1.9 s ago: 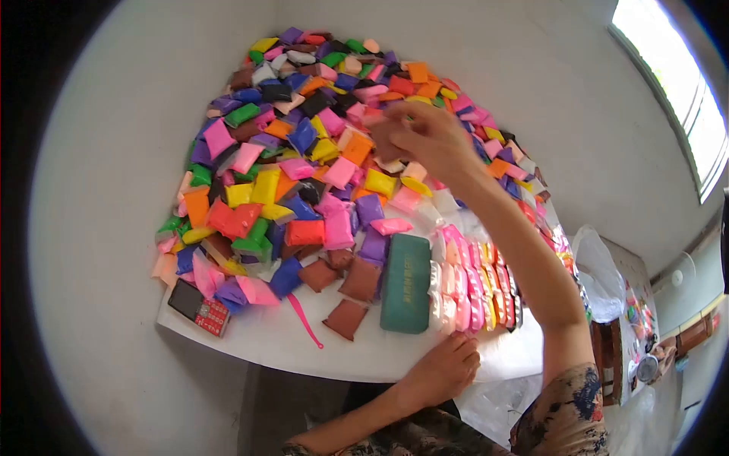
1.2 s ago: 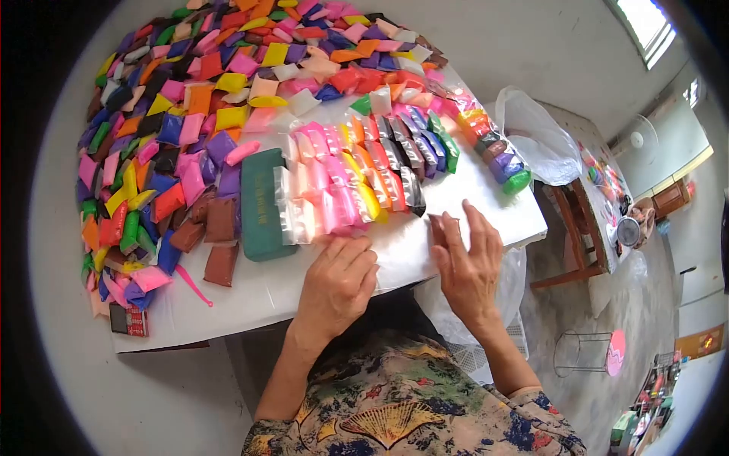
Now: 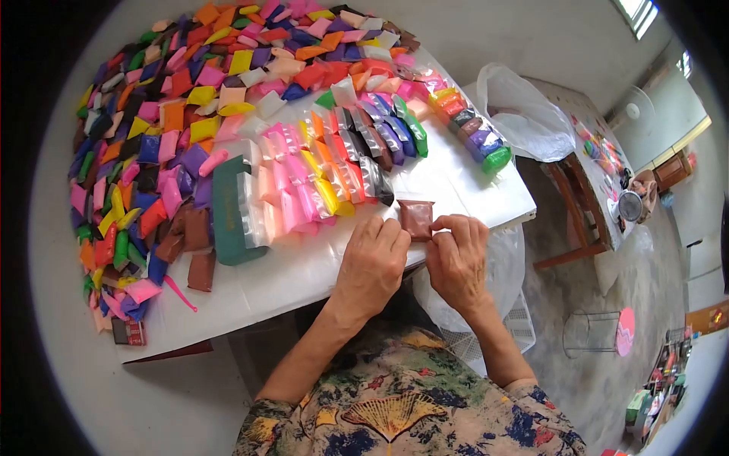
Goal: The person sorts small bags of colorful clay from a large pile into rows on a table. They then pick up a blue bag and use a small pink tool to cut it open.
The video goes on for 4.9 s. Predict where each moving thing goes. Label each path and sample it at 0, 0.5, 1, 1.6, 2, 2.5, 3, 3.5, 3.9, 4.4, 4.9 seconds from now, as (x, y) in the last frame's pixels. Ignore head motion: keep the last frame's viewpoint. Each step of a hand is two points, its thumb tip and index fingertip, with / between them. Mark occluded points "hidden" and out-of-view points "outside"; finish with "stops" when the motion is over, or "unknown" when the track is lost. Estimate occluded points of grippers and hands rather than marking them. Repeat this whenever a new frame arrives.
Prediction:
brown clay bag: (417, 219) (426, 225) (399, 184) (392, 174) stops
purple clay bag: (194, 160) (194, 160) (194, 160) (194, 160) (194, 160) (195, 161) (168, 137) (381, 234) (383, 233) stops
left hand: (399, 250)/(400, 246) (393, 247)/(394, 227) (386, 248)/(381, 240) (367, 261)/(362, 254) (361, 260)/(356, 253) (359, 259)/(354, 256) (356, 260)/(352, 255) (349, 262)/(347, 259) (362, 265)/(360, 250) (378, 264)/(370, 251) (374, 261)/(372, 255)
right hand: (432, 243)/(436, 238) (434, 219)/(437, 207) (403, 203)/(408, 170) (401, 199)/(401, 167) (294, 150)/(284, 129) (192, 165)/(189, 153) (172, 144)/(172, 124) (388, 260)/(379, 229) (380, 275)/(378, 233) (409, 257)/(412, 248) (409, 257)/(411, 254)

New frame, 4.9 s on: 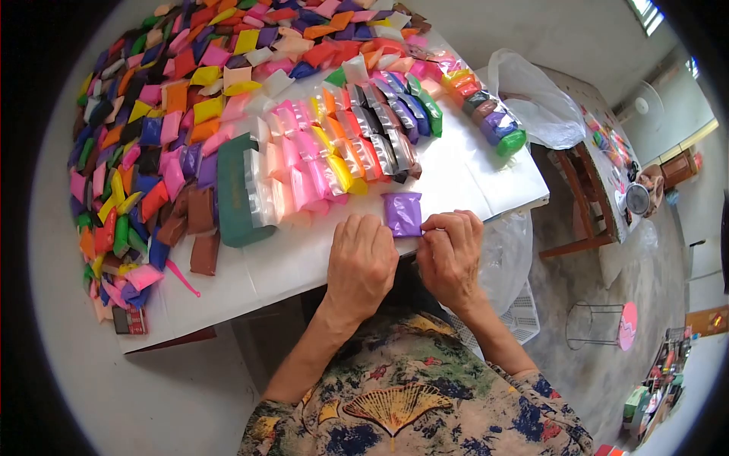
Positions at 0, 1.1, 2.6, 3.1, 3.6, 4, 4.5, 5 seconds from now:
purple clay bag: (402, 214) (448, 159) (423, 154) stops
blue clay bag: (303, 71) (303, 71) hidden (391, 122) (419, 245) (419, 244) (419, 260) (416, 265)
left hand: (388, 242)/(386, 236) (392, 237)/(394, 219) (375, 242)/(371, 228) (373, 250)/(371, 232) (411, 254)/(411, 221) (405, 262)/(403, 241) (410, 275)/(414, 242) (422, 276)/(416, 254)
right hand: (423, 238)/(427, 235) (445, 182)/(451, 144) (297, 76)/(291, 74) (414, 130)/(394, 98) (432, 257)/(438, 252) (417, 265)/(433, 241) (420, 277)/(434, 262) (434, 269)/(448, 266)

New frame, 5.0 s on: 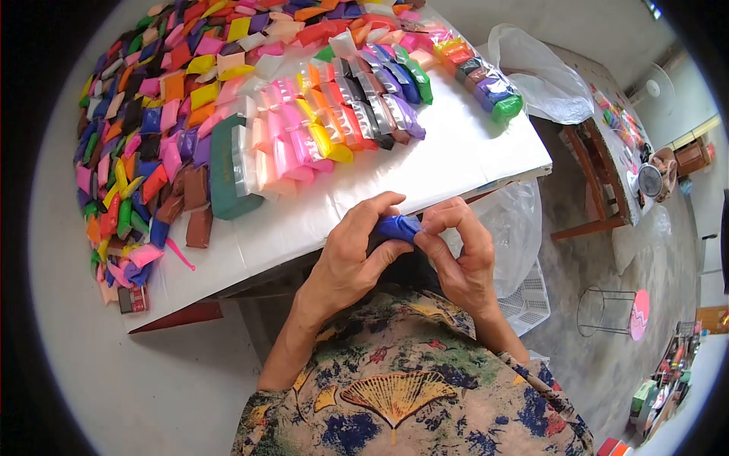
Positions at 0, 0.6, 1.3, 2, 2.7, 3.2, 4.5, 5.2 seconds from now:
blue clay bag: (396, 229) (395, 233) (400, 228) (415, 231) (398, 236) (397, 224) (446, 188) (420, 168)
left hand: (405, 242)/(399, 219) (405, 244)/(398, 240) (403, 241)/(392, 215) (408, 245)/(408, 237) (402, 231)/(405, 235) (397, 215)/(399, 224) (423, 184)/(412, 174) (218, 272)/(218, 261)
right hand: (417, 234)/(431, 230) (405, 236)/(413, 219) (403, 236)/(412, 233) (427, 221)/(430, 225) (407, 218)/(416, 231) (408, 230)/(411, 231) (453, 169)/(454, 173) (413, 199)/(420, 158)

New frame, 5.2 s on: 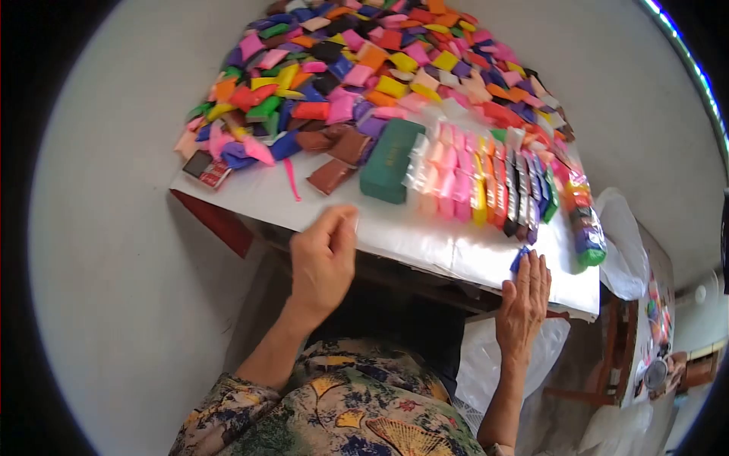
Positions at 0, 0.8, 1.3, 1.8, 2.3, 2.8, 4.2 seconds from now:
blue clay bag: (522, 262) (532, 270) (532, 270) (533, 281) (533, 295) stops
small pink plastic knife: (292, 179) (292, 179) (481, 325) (547, 331) (537, 323) stops
left hand: (348, 220)/(352, 212) (274, 191)/(270, 192) (471, 332)/(478, 326) (534, 305)/(555, 273) (531, 310)/(553, 284) (535, 313)/(549, 279) (534, 311)/(536, 292)
right hand: (508, 279)/(527, 255) (542, 329)/(542, 306) (499, 323)/(490, 304) (552, 321)/(547, 314) (545, 312)/(539, 304) (545, 307)/(538, 301) (546, 306)/(539, 302)

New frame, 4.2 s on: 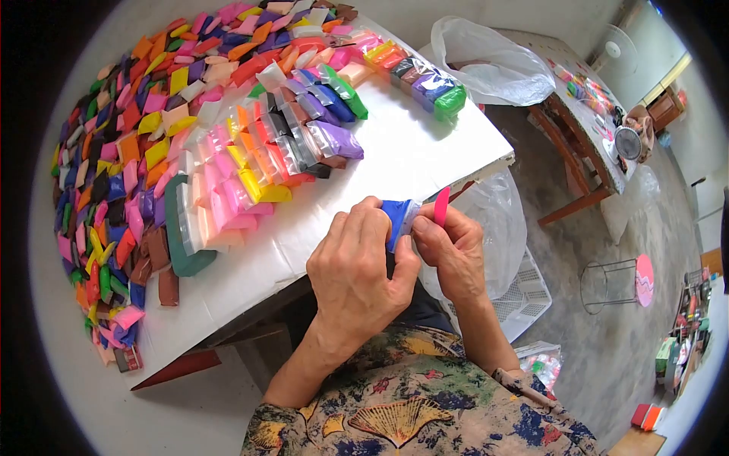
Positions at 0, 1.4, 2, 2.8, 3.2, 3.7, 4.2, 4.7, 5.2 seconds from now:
blue clay bag: (391, 222) (381, 215) (395, 211) (389, 204) (388, 207) (390, 204) (392, 204) (392, 187) (394, 180)
small pink plastic knife: (440, 218) (434, 221) (440, 212) (440, 198) (441, 208) (433, 213) (419, 219) (416, 217) (417, 209)
left hand: (401, 242)/(382, 224) (397, 246)/(389, 233) (402, 232)/(403, 185) (400, 219)/(395, 181) (399, 223)/(393, 186) (408, 216)/(394, 188) (400, 225)/(393, 193) (398, 216)/(392, 204) (404, 213)/(395, 204)
right hand: (417, 219)/(406, 221) (409, 226)/(405, 224) (417, 221)/(413, 220) (421, 205)/(409, 209) (415, 214)/(411, 214) (416, 221)/(418, 215) (403, 224)/(413, 209) (410, 218)/(414, 199) (419, 207)/(420, 191)

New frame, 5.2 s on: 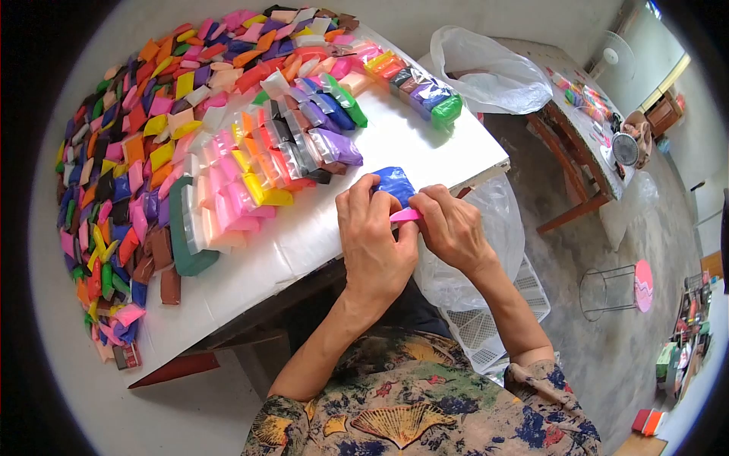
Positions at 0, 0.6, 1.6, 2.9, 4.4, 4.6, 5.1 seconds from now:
blue clay bag: (392, 186) (392, 179) (398, 169) stops
small pink plastic knife: (415, 214) (462, 190) (428, 197) (423, 201) (434, 191) (421, 205) (448, 199)
left hand: (401, 217)/(392, 208) (403, 205)/(400, 200) (405, 194)/(402, 191) stops
right hand: (415, 212)/(416, 196) (455, 198)/(459, 194) (434, 207)/(436, 197) (429, 210)/(430, 201) (436, 205)/(435, 192) (430, 211)/(430, 199) (438, 201)/(445, 189)

